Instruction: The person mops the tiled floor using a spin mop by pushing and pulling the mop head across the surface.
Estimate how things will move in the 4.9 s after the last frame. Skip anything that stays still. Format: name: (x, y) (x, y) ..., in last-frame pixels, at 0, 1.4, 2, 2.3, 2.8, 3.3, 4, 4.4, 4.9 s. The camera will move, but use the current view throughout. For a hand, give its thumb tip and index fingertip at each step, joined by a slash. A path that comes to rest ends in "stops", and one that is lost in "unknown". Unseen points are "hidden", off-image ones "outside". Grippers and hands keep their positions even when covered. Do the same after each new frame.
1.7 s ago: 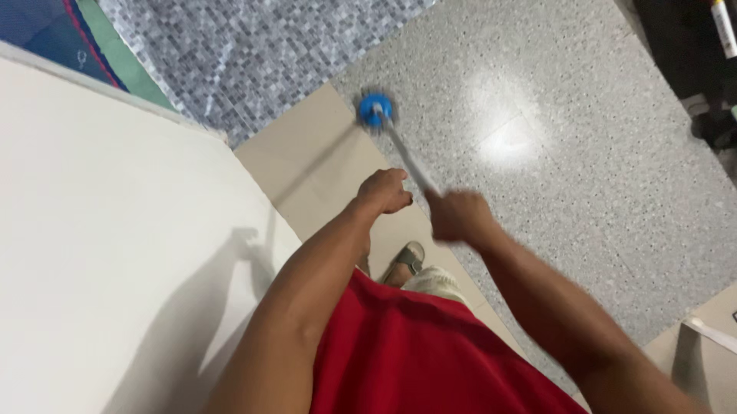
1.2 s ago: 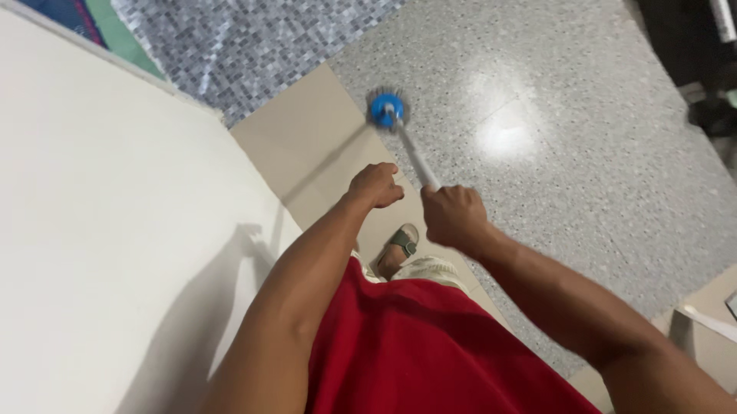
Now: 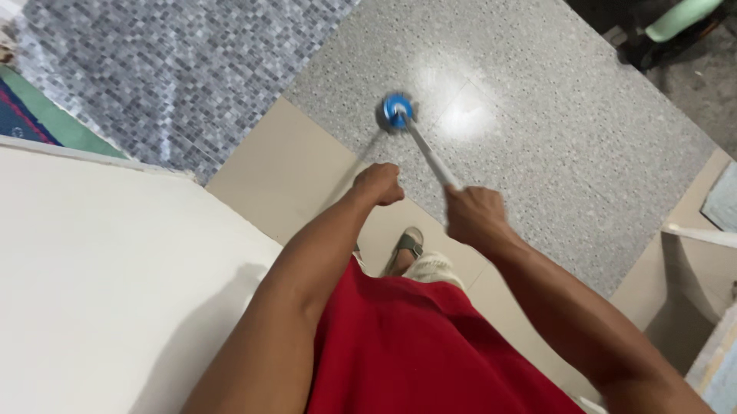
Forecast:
spin mop with blue head and grey handle: (417, 137) (396, 40) (393, 9) outside outside outside outside outside outside
left hand: (394, 193)/(394, 180) (412, 122)/(404, 104) (429, 87)/(418, 30) (415, 41)/(415, 29) (400, 31)/(399, 37) (380, 18)/(381, 22) (351, 22)/(352, 23) (358, 32)/(361, 31) (379, 31)/(381, 26)
right hand: (460, 216)/(457, 199) (440, 109)/(437, 103) (430, 75)/(432, 42) (430, 44)/outside (441, 63)/(439, 34) (444, 64)/(439, 42) (404, 36)/(402, 15) (400, 27)/(406, 10) (395, 2)/outside

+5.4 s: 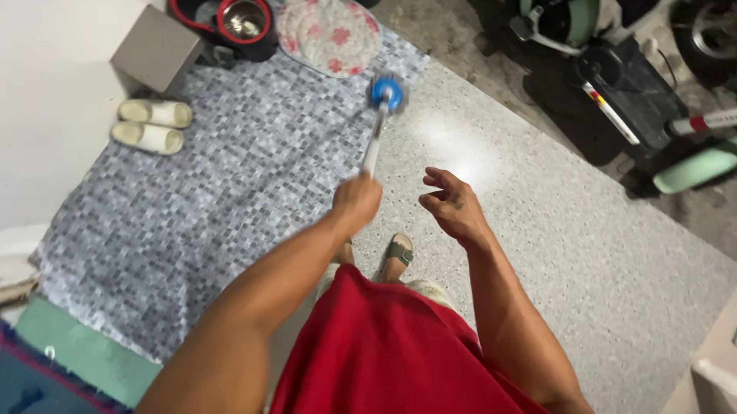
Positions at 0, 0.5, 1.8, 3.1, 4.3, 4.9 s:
spin mop with blue head and grey handle: (380, 121) (382, 128) (344, 144) (318, 158) (291, 134) (299, 151)
left hand: (367, 195)/(367, 195) (388, 183)/(389, 181) (365, 208)/(362, 207) (372, 214)/(364, 212) (352, 174)/(349, 167) (362, 199)/(355, 193)
right hand: (423, 198)/(429, 170) (427, 193)/(426, 162) (429, 212)/(419, 180) (430, 208)/(423, 175) (428, 196)/(416, 165) (415, 200)/(400, 169)

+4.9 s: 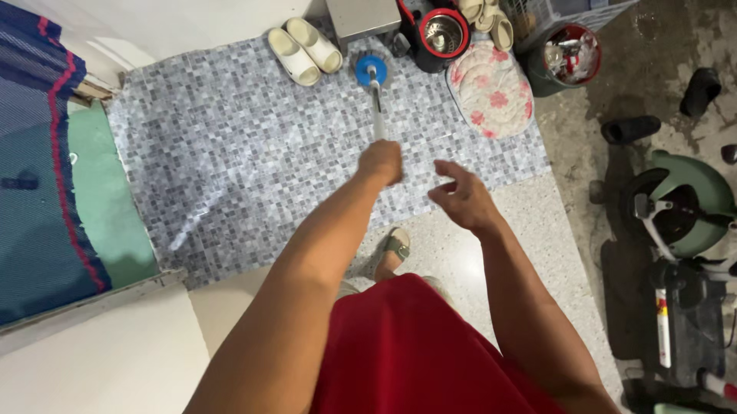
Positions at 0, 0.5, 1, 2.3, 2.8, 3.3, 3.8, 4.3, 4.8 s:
spin mop with blue head and grey handle: (375, 97) (402, 140) (415, 140) (327, 176) (295, 200) (248, 148) (200, 130) (200, 201) (183, 163)
left hand: (391, 171)/(390, 164) (448, 207)/(445, 196) (409, 216)/(408, 188) (337, 232)/(333, 207) (321, 237)/(317, 214) (273, 215)/(265, 191) (243, 212)/(233, 187) (239, 216)/(229, 192) (239, 226)/(232, 207)
right hand: (432, 190)/(439, 161) (432, 223)/(429, 204) (437, 189)/(447, 179) (368, 229)/(370, 210) (357, 265)/(358, 245) (308, 222)/(301, 202) (269, 179)/(265, 166) (303, 246)/(290, 230) (271, 231)/(260, 207)

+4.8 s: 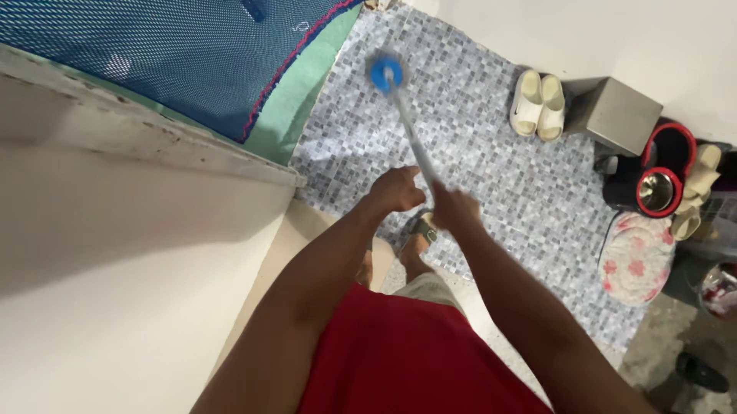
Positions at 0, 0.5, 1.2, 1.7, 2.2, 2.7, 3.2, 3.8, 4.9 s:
spin mop with blue head and grey handle: (403, 113) (402, 113) (397, 145) (416, 195) (440, 252) (463, 199) (473, 304) (484, 324) (520, 319)
left hand: (419, 196)/(415, 174) (410, 199)/(407, 178) (403, 220)/(401, 199) (414, 239)/(412, 215) (406, 264)/(409, 252) (408, 295)/(413, 279) (442, 330)/(450, 313) (455, 335)/(463, 317) (431, 309)/(442, 303)
right hand: (437, 215)/(437, 188) (434, 190)/(432, 164) (431, 215)/(427, 201) (456, 268)/(449, 246) (456, 344)/(461, 324) (455, 295)/(461, 279) (472, 391)/(479, 368) (476, 409)/(481, 391) (483, 393)/(500, 384)

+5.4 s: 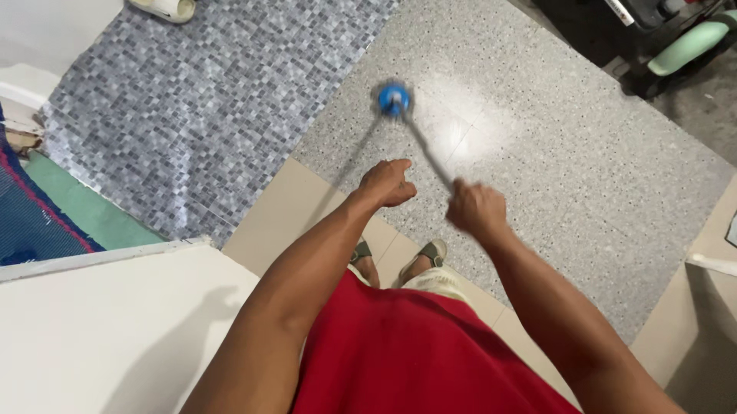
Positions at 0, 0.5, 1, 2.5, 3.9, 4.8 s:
spin mop with blue head and grey handle: (415, 130) (425, 159) (449, 148) (455, 178) (497, 159) (517, 107)
left hand: (402, 191)/(403, 167) (397, 194)/(400, 169) (405, 203)/(407, 180) (409, 229)/(415, 204) (462, 210)/(464, 186) (507, 162)/(501, 141)
right hand: (456, 197)/(463, 190) (474, 224)/(474, 216) (520, 217)/(510, 204) (471, 250)/(475, 241) (532, 213)/(530, 206) (545, 172)/(544, 166)

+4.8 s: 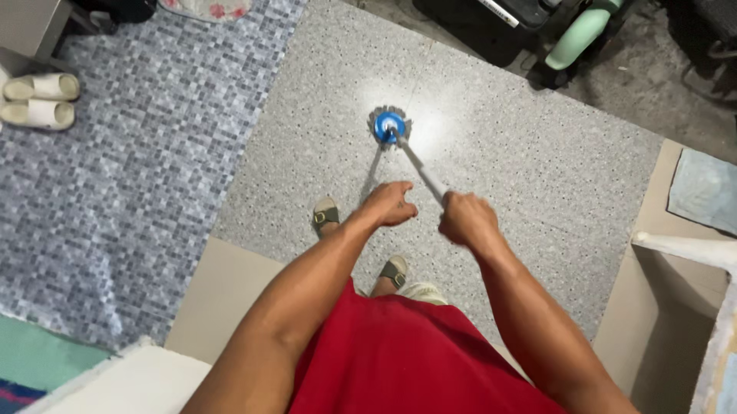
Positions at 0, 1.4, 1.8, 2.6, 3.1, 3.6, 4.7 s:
spin mop with blue head and grey handle: (409, 152) (390, 66) (383, 21) (389, 50) (381, 38) (395, 93) (424, 98)
left hand: (411, 209)/(407, 183) (411, 117)/(401, 97) (402, 108)/(394, 88) (398, 111)/(390, 92) (408, 109)/(405, 86) (403, 144)/(406, 130) (384, 161)/(392, 142)
right hand: (447, 217)/(449, 207) (451, 118)/(446, 112) (418, 92)/(420, 91) (438, 120)/(436, 113) (433, 97)/(432, 92) (431, 170)/(433, 164) (434, 162)/(438, 160)

